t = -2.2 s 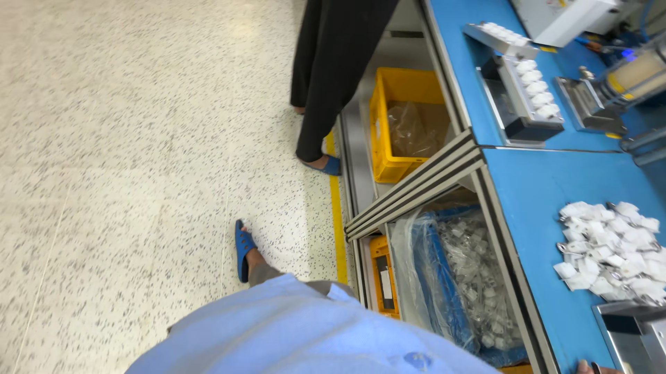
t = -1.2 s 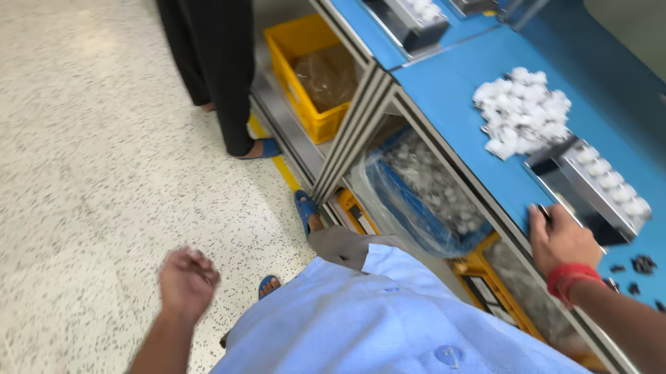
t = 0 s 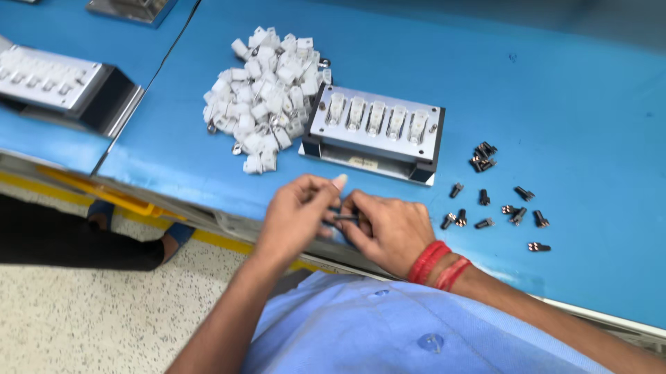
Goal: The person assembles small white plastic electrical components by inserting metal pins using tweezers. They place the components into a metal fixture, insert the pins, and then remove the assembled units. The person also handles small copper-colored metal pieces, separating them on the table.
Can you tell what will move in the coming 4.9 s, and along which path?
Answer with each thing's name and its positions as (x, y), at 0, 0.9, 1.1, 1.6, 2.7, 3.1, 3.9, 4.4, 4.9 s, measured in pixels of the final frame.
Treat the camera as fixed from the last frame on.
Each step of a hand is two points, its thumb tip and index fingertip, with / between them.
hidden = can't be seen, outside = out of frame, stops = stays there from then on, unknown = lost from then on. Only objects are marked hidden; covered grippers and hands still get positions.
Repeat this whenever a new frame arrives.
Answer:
black tweezers: (348, 217) (382, 238) (389, 242) (387, 216) (372, 199) (368, 189) (364, 190) (365, 191) (359, 192)
five-slot metal fixture plate: hidden hidden hidden hidden hidden hidden hidden (142, 49) (145, 30)
left hand: (340, 186)/(338, 194) (359, 223)/(379, 221) (356, 226)/(381, 227) (357, 209)/(379, 207) (343, 183)/(367, 188) (341, 174)/(360, 178) (344, 180)/(361, 184) (162, 72)/(180, 48) (165, 82)/(187, 12)
right hand: (344, 226)/(355, 218) (363, 232)/(392, 241) (359, 239)/(391, 243) (349, 229)/(371, 221) (344, 202)/(363, 201) (341, 193)/(366, 201) (340, 190)/(361, 198) (338, 189)/(362, 203) (334, 186)/(355, 201)

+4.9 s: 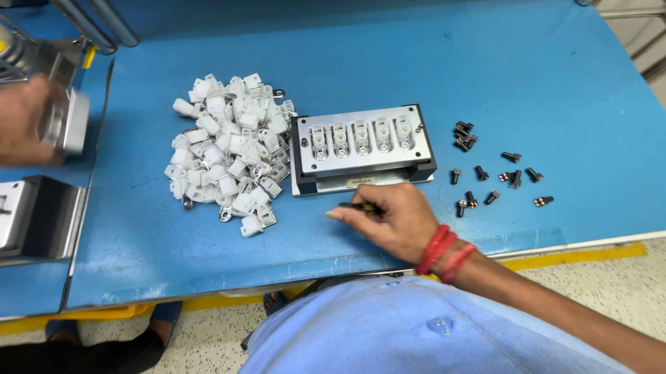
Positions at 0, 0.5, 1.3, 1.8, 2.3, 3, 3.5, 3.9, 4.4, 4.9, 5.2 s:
black tweezers: (362, 208) (602, 133) (584, 265) (578, 221) (525, 157) (532, 48) (504, 217) (496, 201) (465, 189) (408, 201) (415, 173)
five-slot metal fixture plate: (62, 119) (523, 121) (570, 165) (496, 168) (441, 134) (361, 139) stops
white plastic housing with metal lug: (257, 221) (257, 221) (257, 221) (257, 221) (257, 221) (257, 221) (257, 221) (276, 225) (344, 208) (343, 192) (342, 196)
small black pin with copper contacts: (461, 208) (461, 208) (461, 208) (461, 208) (461, 208) (461, 208) (461, 208) (468, 206) (393, 207) (347, 188) (347, 190)
left hand: (105, 167)/(103, 82) (510, 167)/(492, 34) (18, 156)/(27, 147) unknown
right hand: (338, 212)/(361, 217) (554, 117)/(525, 140) (634, 161)/(571, 166) (567, 144)/(527, 162) (494, 105)/(482, 132) (498, 62)/(491, 88) (477, 226)/(481, 206) (462, 223)/(478, 216) (410, 220)/(423, 209) (401, 204)/(395, 192) (403, 181)/(399, 158)

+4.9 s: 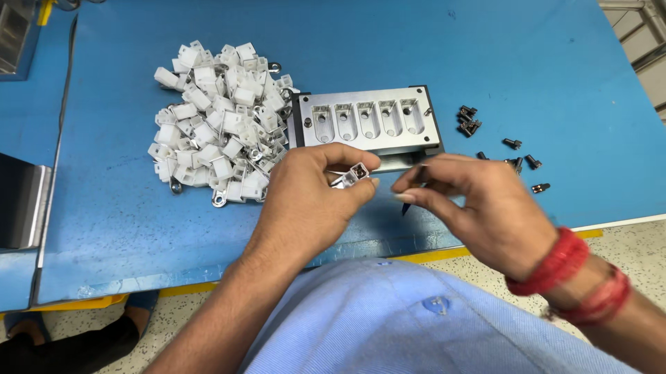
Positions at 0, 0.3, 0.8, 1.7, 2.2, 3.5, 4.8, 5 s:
black tweezers: (416, 187) (438, 159) (439, 154) (543, 129) (500, 183) (436, 166) (479, 156) (475, 186)
white plastic housing with metal lug: (350, 177) (347, 180) (351, 176) (324, 121) stops
white plastic housing with metal lug: hidden hidden hidden (221, 107) (252, 122) (357, 182) (347, 119) (347, 119)
white plastic housing with metal lug: hidden hidden hidden hidden hidden hidden (349, 176) (374, 179)
small black pin with copper contacts: (474, 186) (474, 186) (474, 186) (474, 186) (470, 189) (366, 175) hidden hidden
small black pin with copper contacts: (458, 161) (458, 161) (458, 161) (458, 161) (458, 161) hidden hidden (433, 186)
left hand: (371, 183)/(375, 164) (365, 195)/(364, 172) (364, 192)/(367, 165) (263, 116)/(234, 82) (277, 142)/(256, 117) (368, 191)/(376, 163) (362, 185)/(348, 170) (391, 184)/(385, 165)
right hand: (409, 190)/(402, 177) (424, 166)/(422, 143) (429, 166)/(427, 144) (514, 146)/(504, 135) (464, 203)/(479, 187) (417, 178)/(417, 159) (448, 176)/(459, 164) (443, 195)/(441, 179)

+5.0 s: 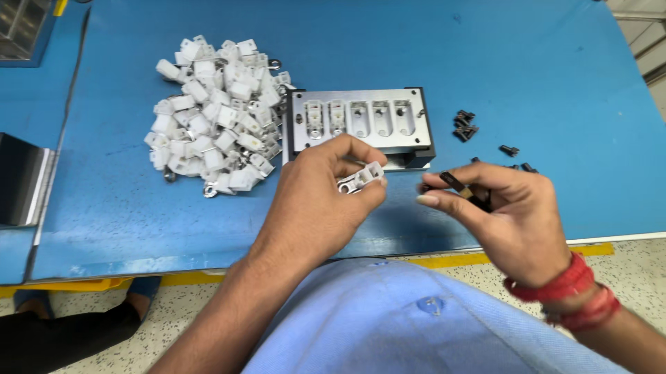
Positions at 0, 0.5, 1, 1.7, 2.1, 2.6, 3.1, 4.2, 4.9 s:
black tweezers: (464, 191) (422, 183) (421, 178) (529, 154) (490, 140) (411, 140) (435, 151) (429, 153) (535, 144)
white plastic housing with metal lug: (360, 179) (364, 176) (343, 184) (359, 116) stops
white plastic housing with metal lug: hidden hidden hidden hidden (252, 181) (341, 161) (364, 174) (385, 174) (381, 115)
white plastic housing with metal lug: hidden hidden hidden hidden hidden (254, 178) (254, 178) (254, 178) (289, 189)
small black pin with copper contacts: (425, 189) (375, 173) hidden hidden hidden hidden hidden hidden hidden
small black pin with copper contacts: (477, 161) (477, 161) (477, 161) (477, 161) (456, 146) (371, 141) hidden hidden hidden
left hand: (378, 184)/(374, 165) (388, 188)/(387, 171) (363, 199)/(369, 167) (289, 175)/(266, 137) (271, 206)/(250, 168) (367, 173)/(358, 137) (384, 186)/(403, 161) (379, 229)/(376, 134) (295, 216)/(288, 179)
right hand: (432, 198)/(432, 183) (412, 194)/(403, 180) (400, 182)/(400, 164) (505, 159)/(499, 155) (456, 159)/(460, 154) (373, 157)/(376, 165) (393, 176)/(409, 189) (378, 192)/(406, 158) (502, 151)/(510, 150)

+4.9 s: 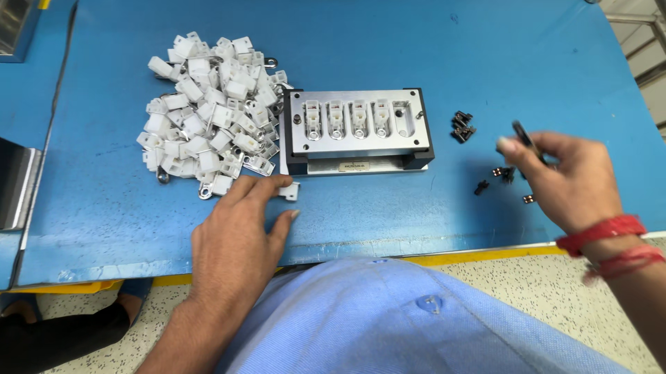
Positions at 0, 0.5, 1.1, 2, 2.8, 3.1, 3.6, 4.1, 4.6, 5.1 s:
black tweezers: (531, 145) (412, 219) (497, 106) (414, 185) (446, 146) (438, 143) (446, 136) (469, 103) (591, 183) (548, 191)
white plastic housing with metal lug: (286, 191) (304, 193) (368, 162) (346, 176) (347, 180) (342, 184) (398, 139) (405, 116) stops
small black pin with copper contacts: (481, 187) (385, 218) (419, 112) (357, 167) (361, 174) hidden hidden hidden hidden hidden
left hand: (292, 218)/(284, 180) (306, 210)/(302, 185) (370, 166)/(376, 140) (357, 193)/(355, 170) (365, 198)/(371, 166) (356, 203)/(357, 166) (320, 209)/(308, 163) (291, 216)/(283, 192) (327, 219)/(320, 197) (336, 226)/(331, 203)
right hand: (499, 152)/(506, 152) (389, 229)/(397, 212) (438, 116)/(461, 93) (408, 177)/(410, 161) (428, 153)/(437, 124) (419, 157)/(410, 133) (404, 154)/(419, 133) (436, 113)/(445, 89) (571, 183)/(567, 176) (506, 198)/(524, 171)

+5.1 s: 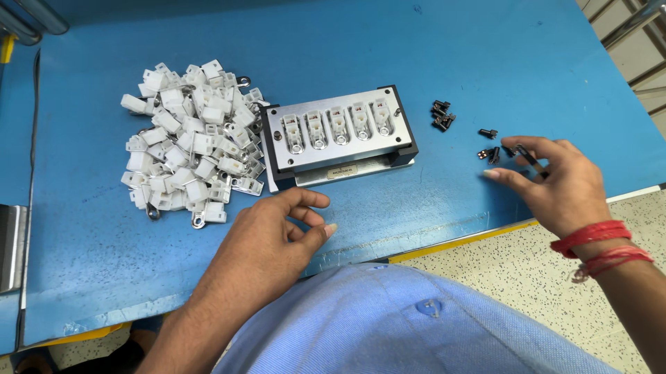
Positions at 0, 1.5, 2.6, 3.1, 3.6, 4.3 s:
black tweezers: (534, 163) (486, 101) (479, 91) (512, 137) (496, 156) (452, 127)
small black pin with copper contacts: hidden (332, 141) (336, 138) (424, 162) (422, 177) (358, 168)
left hand: (332, 232)/(324, 209) (308, 136)/(325, 132) (322, 136)/(340, 128) (312, 193)/(324, 203) (312, 217)/(311, 214) (265, 207)/(255, 181)
right hand: (495, 176)/(508, 147) (431, 136)/(430, 103) (418, 110)/(423, 91) (482, 139)/(480, 130) (473, 162)/(471, 155) (424, 144)/(418, 133)

